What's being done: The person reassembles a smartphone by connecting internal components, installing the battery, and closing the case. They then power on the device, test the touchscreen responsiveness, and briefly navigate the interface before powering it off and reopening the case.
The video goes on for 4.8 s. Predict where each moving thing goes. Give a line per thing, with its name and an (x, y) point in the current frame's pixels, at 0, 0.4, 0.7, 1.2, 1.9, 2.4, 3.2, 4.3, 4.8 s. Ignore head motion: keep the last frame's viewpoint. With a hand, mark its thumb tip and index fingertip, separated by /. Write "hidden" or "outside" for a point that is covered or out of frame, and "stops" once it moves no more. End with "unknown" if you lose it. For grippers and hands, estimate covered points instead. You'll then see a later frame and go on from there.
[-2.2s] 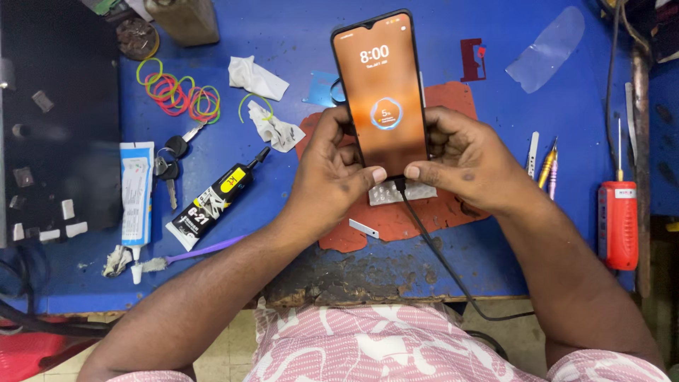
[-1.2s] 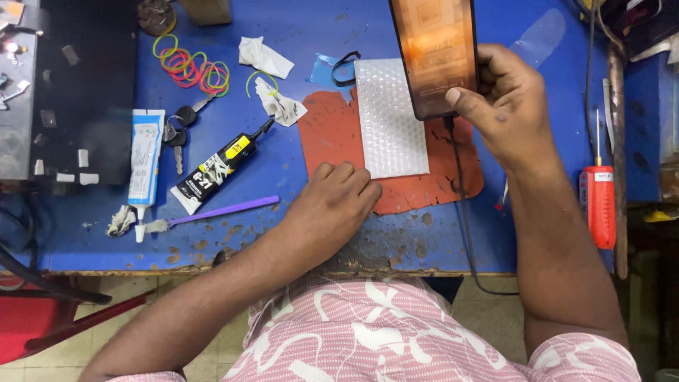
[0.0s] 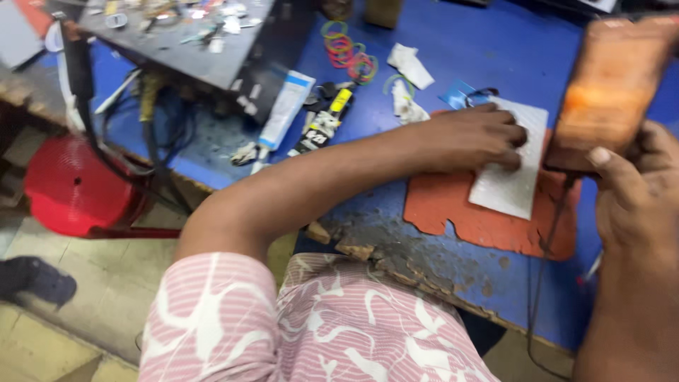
smartphone: (607, 95) (585, 110) (477, 187) (471, 210) (484, 195) (484, 194) (489, 194) (499, 201) (499, 201)
white bubble wrap pouch: (509, 157) (456, 195) (458, 223) stops
black charging cable: (539, 274) (539, 274) (539, 274) (539, 274) (543, 256) (543, 252) (560, 259) (580, 240) (580, 240)
purple precision screwdriver: (640, 263) (640, 263) (640, 263) (640, 263) (640, 263) (640, 263) (640, 263) (610, 220) (578, 225)
left hand: (499, 168)/(515, 167) (471, 225)/(473, 216) (458, 227)/(452, 215) (483, 191)/(496, 174) (500, 237)/(526, 182) (500, 236)/(526, 181) (518, 234)/(542, 213) (515, 231)/(532, 217) (514, 234)/(535, 218)
right hand: (597, 153)/(614, 125) (579, 159)/(595, 138) (528, 212)/(517, 194) (512, 252)/(501, 227) (535, 226)/(544, 209) (541, 233)/(550, 212) (564, 244)/(568, 222) (643, 228)/(649, 221) (581, 228)/(592, 214)

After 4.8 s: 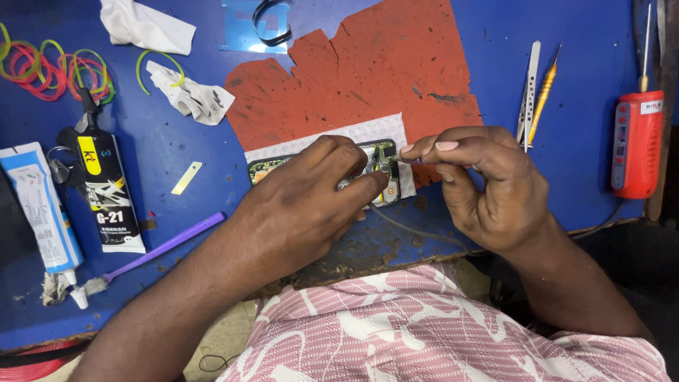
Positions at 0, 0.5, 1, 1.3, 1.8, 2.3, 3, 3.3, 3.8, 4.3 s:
purple precision screwdriver: (435, 157) (422, 161) (407, 165) (402, 166) hidden hidden (444, 146) (441, 148) (432, 152) (433, 151)
right hand: (437, 165)/(441, 147) (428, 165)/(441, 151) (410, 173)/(404, 168) (419, 156)/(396, 163) (423, 156)/(399, 169) (410, 163)/(406, 169) (445, 141)/(452, 117) (437, 140)/(446, 112) (435, 144)/(434, 120) (437, 142)/(438, 122)

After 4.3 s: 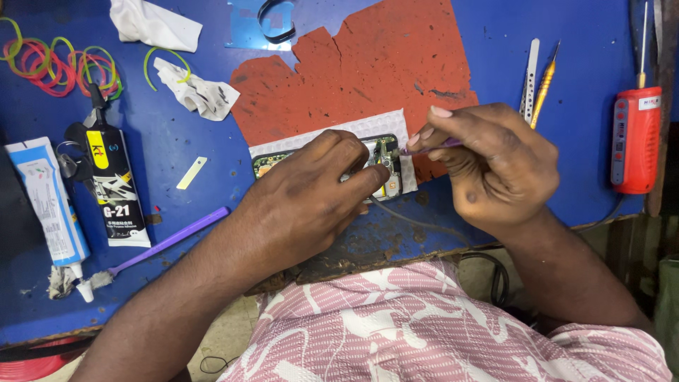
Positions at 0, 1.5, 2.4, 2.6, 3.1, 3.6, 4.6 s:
purple precision screwdriver: (435, 146) (439, 141) (477, 99) (493, 85) (465, 119) (490, 119) (432, 143)
right hand: (440, 137)/(441, 115) (438, 128)/(449, 96) (456, 101)/(468, 83) (455, 95)/(468, 90) (445, 121)/(455, 115) (447, 136)/(501, 80) (415, 155)/(444, 108)

